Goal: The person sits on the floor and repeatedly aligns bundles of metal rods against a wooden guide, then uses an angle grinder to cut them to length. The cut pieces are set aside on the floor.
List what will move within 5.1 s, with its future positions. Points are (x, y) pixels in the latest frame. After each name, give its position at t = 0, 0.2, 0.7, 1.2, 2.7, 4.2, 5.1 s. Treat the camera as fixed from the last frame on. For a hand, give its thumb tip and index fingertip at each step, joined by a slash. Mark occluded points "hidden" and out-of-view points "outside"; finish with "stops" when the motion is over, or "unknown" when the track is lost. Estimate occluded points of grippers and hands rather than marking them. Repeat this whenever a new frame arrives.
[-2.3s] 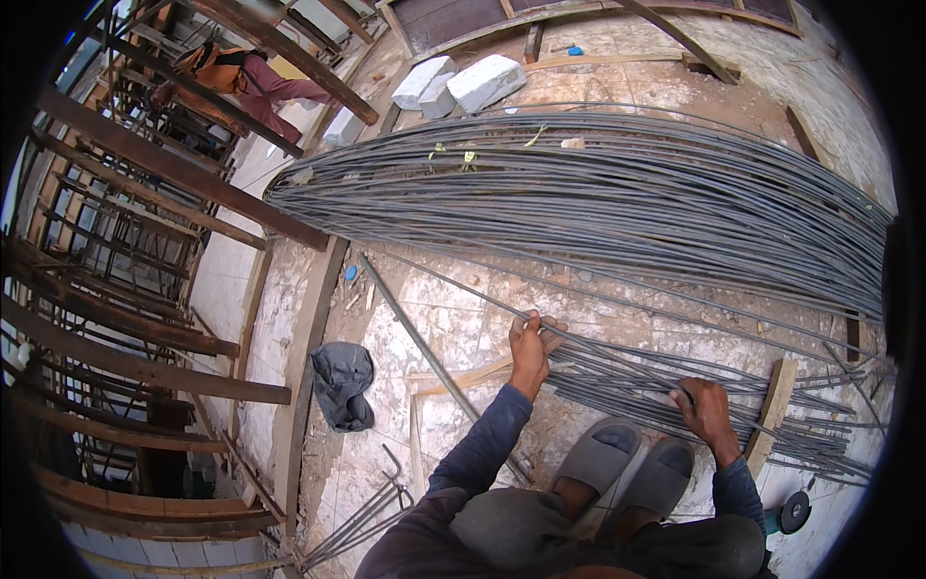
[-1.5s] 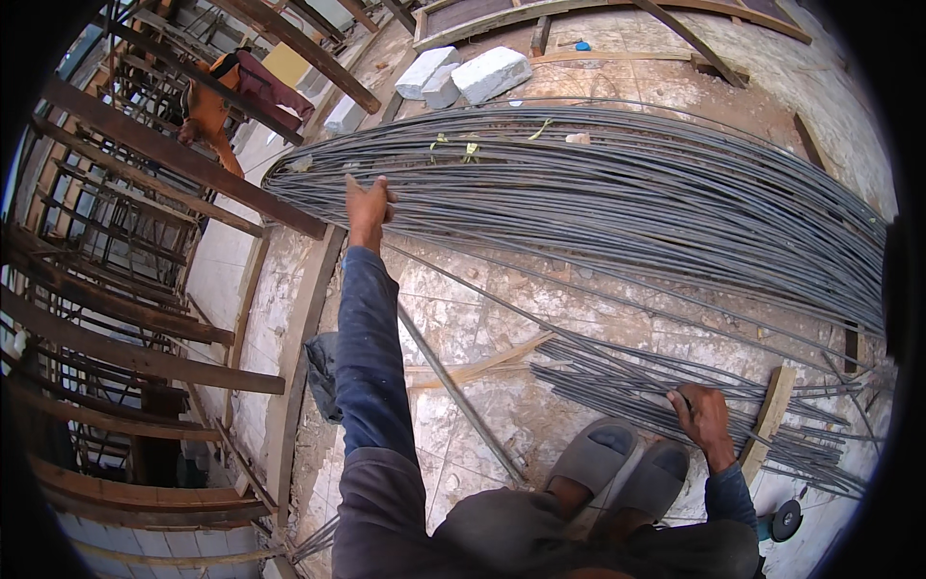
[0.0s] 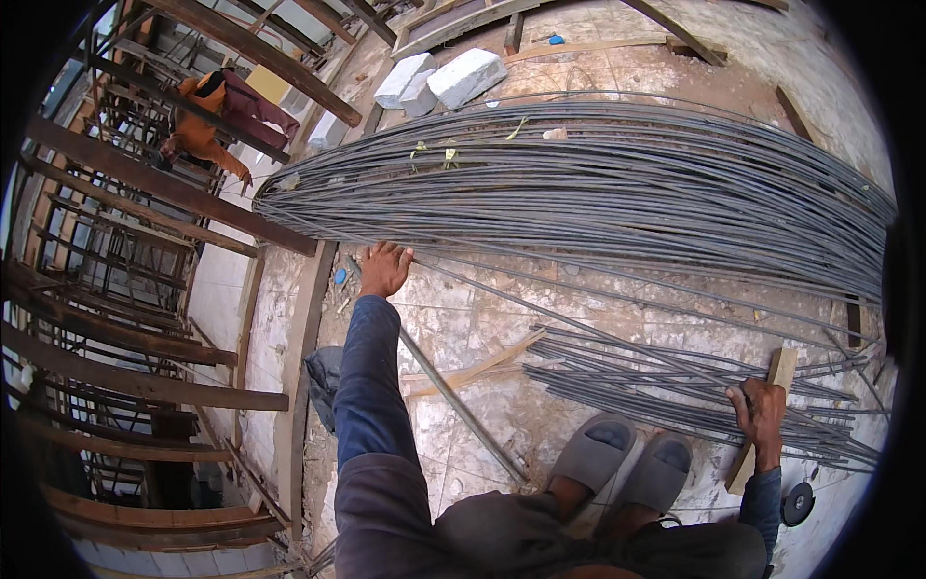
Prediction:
long steel rod: (608, 339) (607, 342) (615, 340) (661, 336) (679, 352) (661, 351) (665, 352)
left hand: (416, 255)/(406, 252) (423, 250)/(411, 252) (408, 229)/(392, 248) (472, 259)/(458, 266) (642, 349)/(628, 343) (642, 351)/(642, 340) (649, 345)/(631, 343)
right hand: (731, 393)/(746, 402) (725, 398)/(739, 406) (738, 388)/(753, 394) (812, 379)/(823, 385) (747, 382)/(754, 374) (739, 408)/(745, 404) (803, 422)/(804, 429)

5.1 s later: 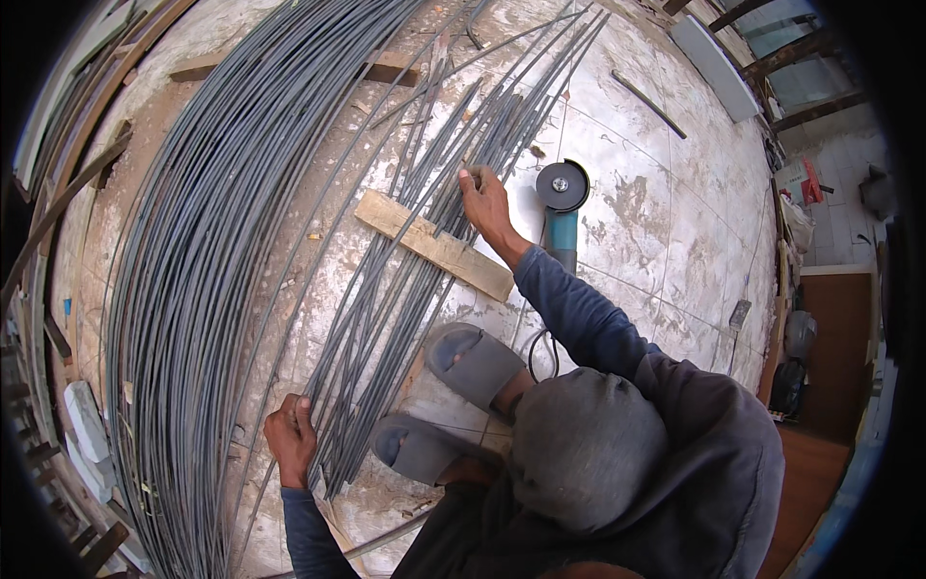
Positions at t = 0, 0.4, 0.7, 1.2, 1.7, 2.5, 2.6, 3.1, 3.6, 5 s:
teal angle grinder: (561, 221) (561, 221) (561, 221) (561, 221) (561, 221) (561, 221) (561, 221) (561, 225) (511, 198) (399, 267)
left hand: (304, 396)/(303, 408) (315, 382)/(312, 393) (314, 382)/(312, 396) (315, 381)/(314, 393) (315, 381)/(315, 392) (319, 382)/(322, 397) (316, 385)/(319, 400) (314, 377)/(305, 366) (483, 331)/(434, 284) (467, 364)/(433, 316)
right hand: (461, 176)/(473, 171) (461, 188)/(472, 189) (458, 174)/(474, 168) (459, 182)/(475, 169) (447, 177)/(463, 164) (454, 197)/(469, 179) (473, 214)/(481, 206) (545, 231)/(564, 224) (493, 206)/(493, 187) (439, 230)/(389, 270)

